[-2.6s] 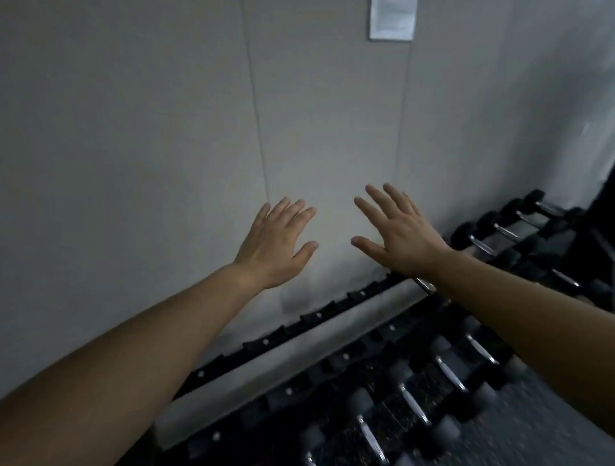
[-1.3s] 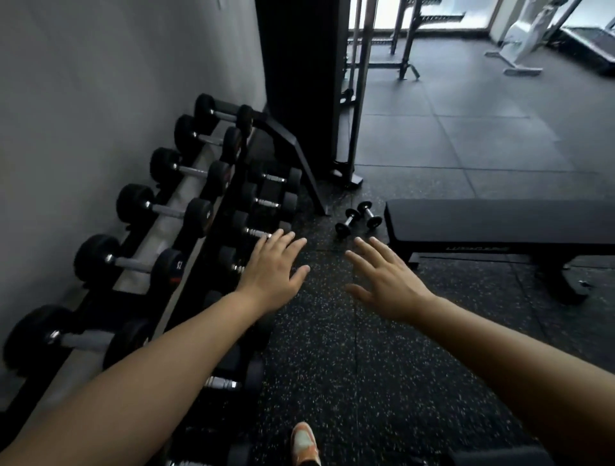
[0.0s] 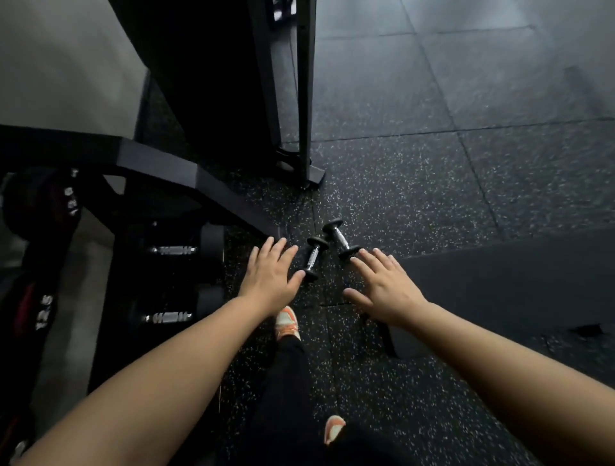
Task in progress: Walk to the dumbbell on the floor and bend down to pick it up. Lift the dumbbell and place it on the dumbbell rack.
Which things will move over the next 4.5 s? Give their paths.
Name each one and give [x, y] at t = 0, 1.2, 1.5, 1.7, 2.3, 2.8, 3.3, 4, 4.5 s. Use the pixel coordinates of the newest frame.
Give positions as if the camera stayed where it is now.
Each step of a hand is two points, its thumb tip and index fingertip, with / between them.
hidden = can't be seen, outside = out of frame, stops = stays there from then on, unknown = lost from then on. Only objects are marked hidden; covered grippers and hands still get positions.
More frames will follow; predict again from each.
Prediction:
small black dumbbell with thin plates: [313, 258] [312, 258] [312, 260] [312, 260] [302, 252] [281, 223] [238, 225] outside hidden
small black dumbbell with thin plates: [341, 238] [339, 236] [339, 237] [338, 237] [339, 241] [329, 204] [299, 174] outside hidden
left hand: [301, 269]/[292, 243] [318, 248]/[310, 248] [319, 249]/[315, 256] [319, 248]/[315, 256] [304, 237]/[303, 248] [281, 204]/[283, 216] [227, 196]/[237, 210] outside unknown
right hand: [346, 288]/[354, 255] [336, 243]/[341, 234] [333, 235]/[338, 235] [332, 236]/[337, 235] [331, 238]/[336, 239] [319, 197]/[325, 200] [279, 164]/[288, 169] outside unknown

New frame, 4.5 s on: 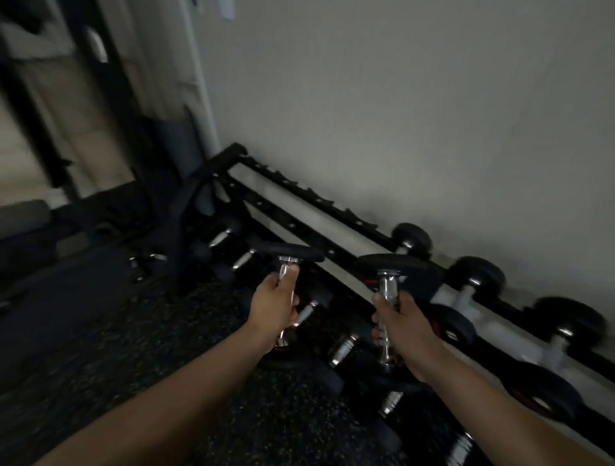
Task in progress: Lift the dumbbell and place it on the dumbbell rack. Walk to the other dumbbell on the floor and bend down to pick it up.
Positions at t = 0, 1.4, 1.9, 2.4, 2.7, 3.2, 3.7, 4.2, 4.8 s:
small black dumbbell with thin plates: [284, 304] [171, 167] [211, 154] [233, 166] [236, 170] [236, 170] [234, 164] stops
small black dumbbell with thin plates: [388, 320] [186, 138] [231, 143] [252, 161] [254, 166] [258, 172] [251, 162] [218, 152] hidden
left hand: [294, 266]/[294, 286] [174, 144]/[176, 159] [218, 138]/[217, 150] [243, 154]/[240, 162] [246, 160]/[243, 165] [246, 159]/[243, 165] [230, 152]/[231, 159] [129, 162]/[125, 166] [70, 206]/[66, 209]
right hand: [374, 294]/[377, 300] [207, 155]/[210, 160] [246, 155]/[246, 158] [260, 167]/[261, 172] [262, 171]/[262, 175] [265, 177]/[267, 181] [256, 167]/[271, 173] [165, 156]/[180, 156] [104, 193]/[116, 191]

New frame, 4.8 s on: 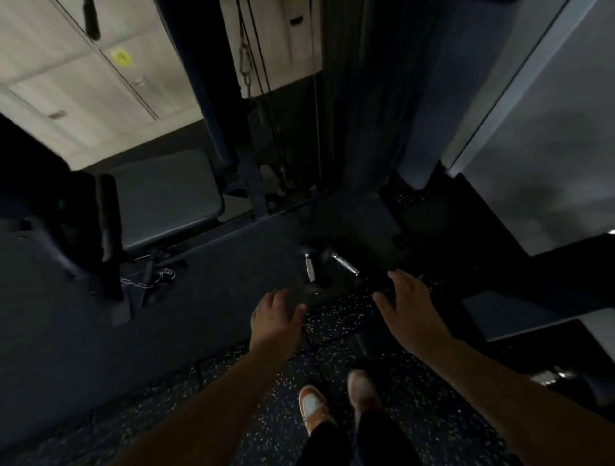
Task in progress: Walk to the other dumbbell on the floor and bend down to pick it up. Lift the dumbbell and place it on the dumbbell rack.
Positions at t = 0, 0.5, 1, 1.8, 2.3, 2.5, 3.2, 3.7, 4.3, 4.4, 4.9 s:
black dumbbell with thick heads: [310, 268] [310, 268] [310, 268] [310, 270] [306, 272] [306, 267] [332, 206] [363, 160] [529, 287] [594, 361] outside
black dumbbell with thick heads: [346, 265] [346, 265] [346, 265] [347, 268] [349, 272] [351, 268] [391, 225] [457, 220] outside outside hidden
left hand: [301, 305]/[287, 293] [307, 265]/[299, 261] [321, 259]/[310, 254] [310, 257]/[308, 259] [306, 258]/[303, 261] [307, 251]/[305, 255] [345, 189]/[343, 194] [394, 134]/[388, 145] outside/[588, 286] outside unknown
right hand: [377, 295]/[392, 274] [340, 267]/[348, 260] [335, 265]/[344, 255] [334, 260]/[344, 258] [338, 258]/[345, 262] [342, 253]/[348, 260] [389, 194]/[387, 210] [480, 167]/[462, 191] outside outside unknown

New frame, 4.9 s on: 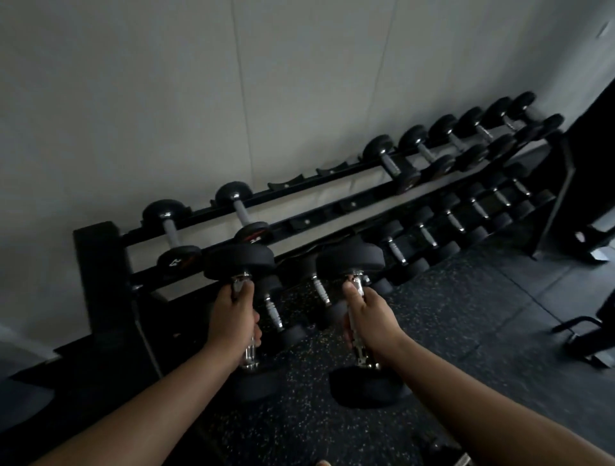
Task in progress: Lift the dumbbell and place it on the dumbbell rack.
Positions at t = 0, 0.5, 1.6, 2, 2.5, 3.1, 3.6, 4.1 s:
black dumbbell with thick heads: [245, 323] [317, 228] [305, 185] [302, 187] [300, 190] [298, 193] [300, 189] [304, 182]
black dumbbell with thick heads: [359, 320] [398, 239] [359, 171] [350, 169] [345, 169] [346, 178] [345, 179] [348, 171]
left hand: [249, 281]/[254, 292] [318, 203]/[321, 211] [299, 175]/[301, 179] [296, 176]/[298, 181] [295, 179]/[294, 185] [293, 180]/[291, 187] [297, 179]/[294, 182] [303, 166]/[295, 173]
right hand: [344, 281]/[347, 307] [390, 209]/[390, 232] [348, 158]/[352, 169] [340, 157]/[344, 168] [336, 157]/[338, 167] [336, 167]/[338, 174] [334, 170]/[340, 171] [342, 171]/[338, 163]

